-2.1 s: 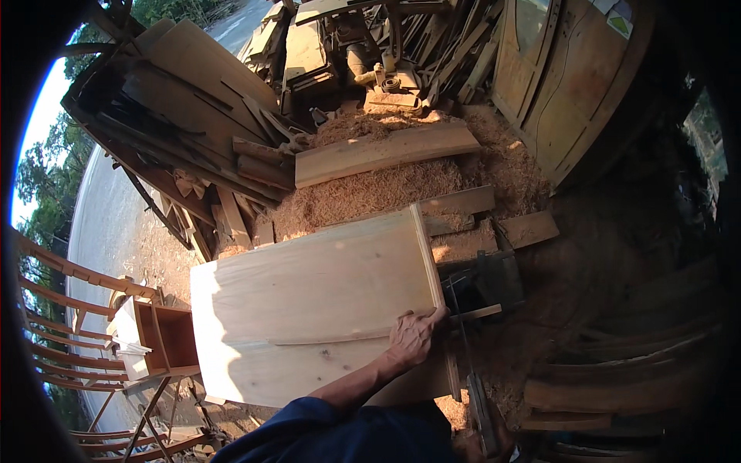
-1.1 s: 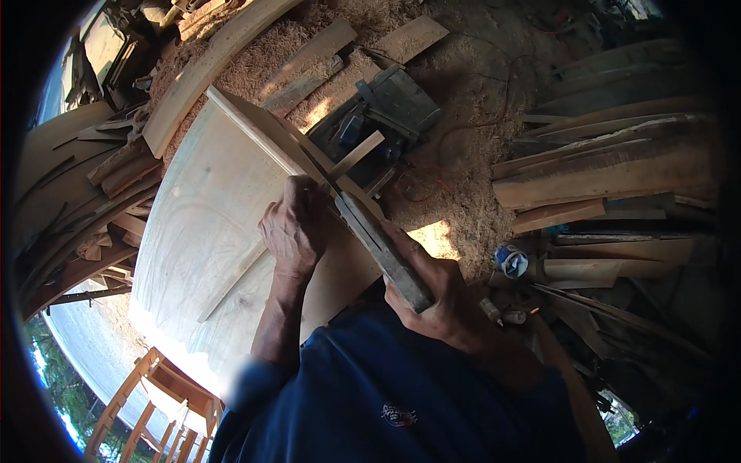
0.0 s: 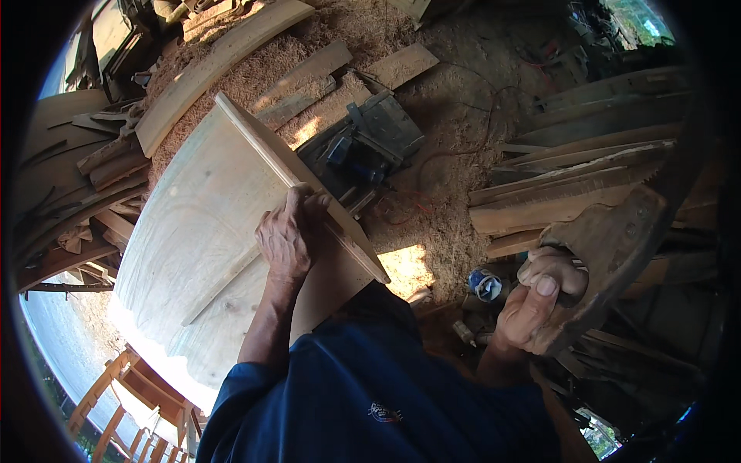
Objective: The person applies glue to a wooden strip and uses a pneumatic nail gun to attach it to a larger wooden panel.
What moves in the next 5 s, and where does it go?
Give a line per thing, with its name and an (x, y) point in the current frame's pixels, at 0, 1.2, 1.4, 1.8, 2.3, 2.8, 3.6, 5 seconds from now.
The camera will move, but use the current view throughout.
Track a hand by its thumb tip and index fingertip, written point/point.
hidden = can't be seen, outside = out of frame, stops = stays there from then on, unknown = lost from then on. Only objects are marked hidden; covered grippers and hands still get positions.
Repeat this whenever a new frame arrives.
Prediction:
hand saw: (643, 208) (262, 86) (202, 168) (218, 187) (228, 186) stops
thin wooden strip: (243, 264) (204, 276) (206, 305) (148, 431) (146, 373) (370, 415) (379, 398) (333, 409)
red and white glue bottle: hidden hidden hidden hidden (426, 455) (426, 455) (432, 453) outside
left hand: (323, 198)/(309, 191) (280, 215)/(270, 212) (291, 263)/(282, 256) (74, 354)/(67, 357) unknown
right hand: (528, 262)/(537, 238) (300, 160)/(272, 122) (257, 221)/(213, 203) (253, 248)/(225, 230) (187, 380)/(181, 356) (339, 410)/(358, 402) (422, 439)/(433, 436) (487, 461)/(529, 452)

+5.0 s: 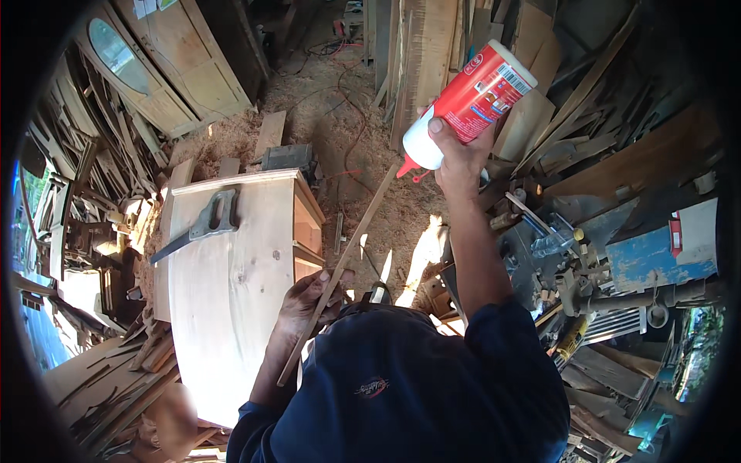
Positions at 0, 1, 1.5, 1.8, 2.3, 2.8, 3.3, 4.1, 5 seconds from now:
thin wooden strip: (342, 269) (351, 277) (353, 278) (352, 282) (360, 275) (380, 260) (385, 261) (384, 256) (377, 234)
red and white glue bottle: (469, 106) (461, 108) (464, 110) (458, 119) (441, 141) (438, 173) (458, 177) (432, 205) (400, 226)
left hand: (321, 272)/(348, 274) (331, 278)/(357, 280) (335, 280)/(361, 283) (338, 274)/(364, 276) (350, 256)/(376, 258) (361, 239)/(383, 245) (363, 242)/(387, 254) (360, 234)/(378, 239) (352, 203)/(368, 203)
right hand: (430, 122)/(468, 89) (428, 123)/(468, 91) (433, 122)/(474, 93) (429, 133)/(465, 102) (423, 159)/(464, 116) (436, 187)/(461, 131) (439, 184)/(479, 132) (434, 227)/(429, 165) (412, 259)/(386, 193)

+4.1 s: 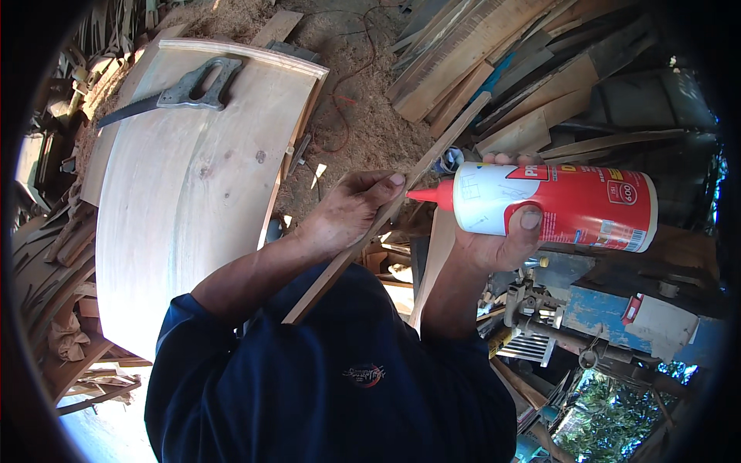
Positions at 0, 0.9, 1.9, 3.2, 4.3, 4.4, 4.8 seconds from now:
thin wooden strip: (391, 206) (392, 181) (381, 150) (349, 132) (117, 160) (120, 169) (147, 188)
red and white glue bottle: (550, 205) (516, 207) (502, 218) (572, 235) (490, 298) (491, 297) (502, 298)
left hand: (402, 177)/(403, 188) (407, 139)/(411, 146) (378, 96)/(391, 102) (357, 91)/(377, 98) (114, 157)/(96, 144) (106, 160)/(96, 162) (126, 182)/(131, 190)
right hand: (534, 222)/(537, 159) (513, 246)/(497, 161) (503, 275)/(486, 176) (543, 250)/(556, 189) (483, 291)/(489, 288) (482, 288)/(488, 286) (391, 203)/(401, 179)

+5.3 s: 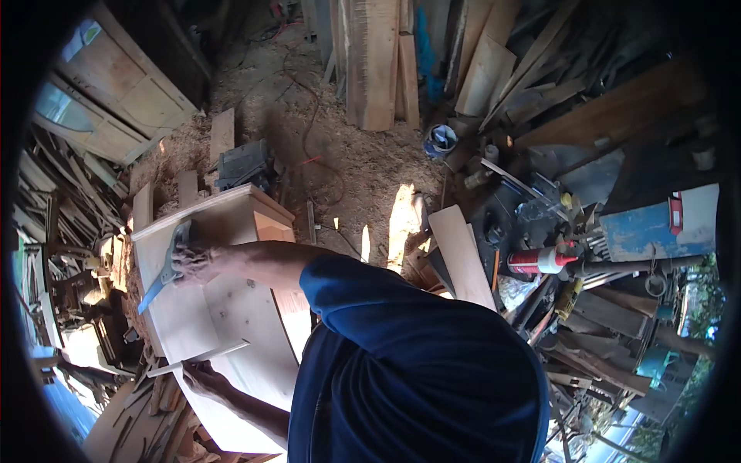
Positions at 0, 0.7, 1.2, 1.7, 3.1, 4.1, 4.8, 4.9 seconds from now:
hand saw: (169, 269) (468, 270) (480, 295) (477, 296) hidden hidden hidden hidden
thin wooden strip: (199, 358) (176, 263) (165, 275) (181, 295) (187, 286) (199, 287) stops
left hand: (194, 358)/(183, 357) (178, 269)/(178, 265) (174, 266)/(178, 263) (176, 300)/(164, 296) (176, 280)/(174, 281) (191, 281)/(188, 281) stops
right hand: (189, 279)/(179, 276) (466, 314)/(474, 291) (474, 331)/(482, 316) (260, 308)/(245, 295) (252, 271)/(241, 266) (270, 269)/(256, 268) stops

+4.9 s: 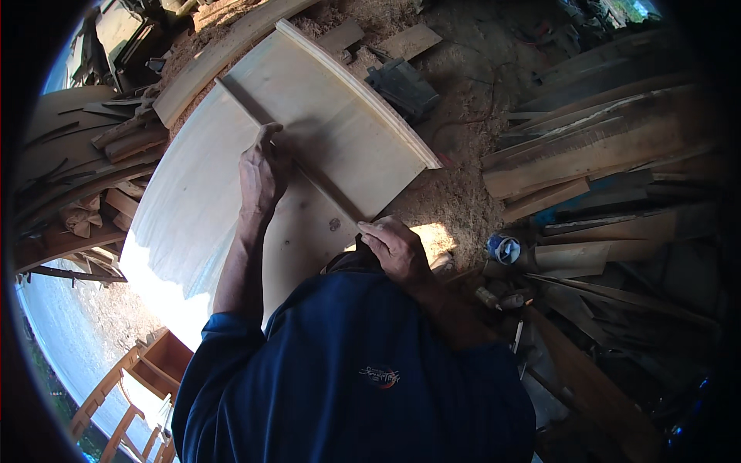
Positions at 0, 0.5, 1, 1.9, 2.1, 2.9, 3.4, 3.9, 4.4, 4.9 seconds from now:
thin wooden strip: (287, 153) (285, 161) (279, 164) (287, 155) (291, 152) (291, 150) (303, 163) (307, 168) stops
blue pneumatic nail gun: hidden (389, 105) (371, 103) (459, 112) (498, 136) (411, 257) (368, 240) (368, 238) (373, 243) (374, 249)
left hand: (288, 141)/(282, 131) (338, 261)/(342, 239) (350, 270)/(344, 241) (356, 249)/(363, 230) (362, 254)/(366, 229) (348, 239)/(355, 216) (353, 235)/(358, 218) stops
right hand: (367, 237)/(364, 223) (423, 181)/(423, 177) (382, 120)/(383, 117) (454, 130)/(467, 122) (491, 149)/(505, 145) (455, 277)/(462, 249) (433, 250)/(426, 228) (433, 263)/(421, 223) (434, 266)/(423, 226) (433, 269)/(418, 221)

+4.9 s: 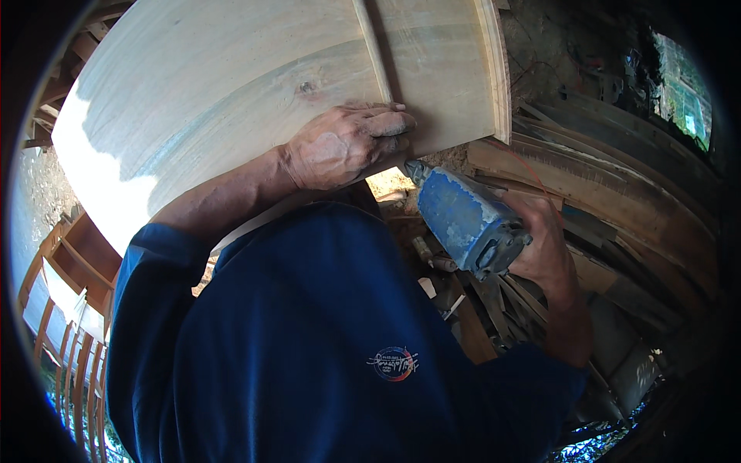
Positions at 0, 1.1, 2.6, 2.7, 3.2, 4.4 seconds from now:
thin wooden strip: (376, 60) (377, 62) (373, 11) stops
blue pneumatic nail gun: (469, 220) (464, 226) (219, 101) (182, 109) (173, 130) (173, 130)
right hand: (477, 249)/(486, 193) (466, 254)/(478, 208) (221, 192)/(201, 88) (171, 167)/(146, 111) (481, 256)/(455, 203) (455, 63)/(463, 53)

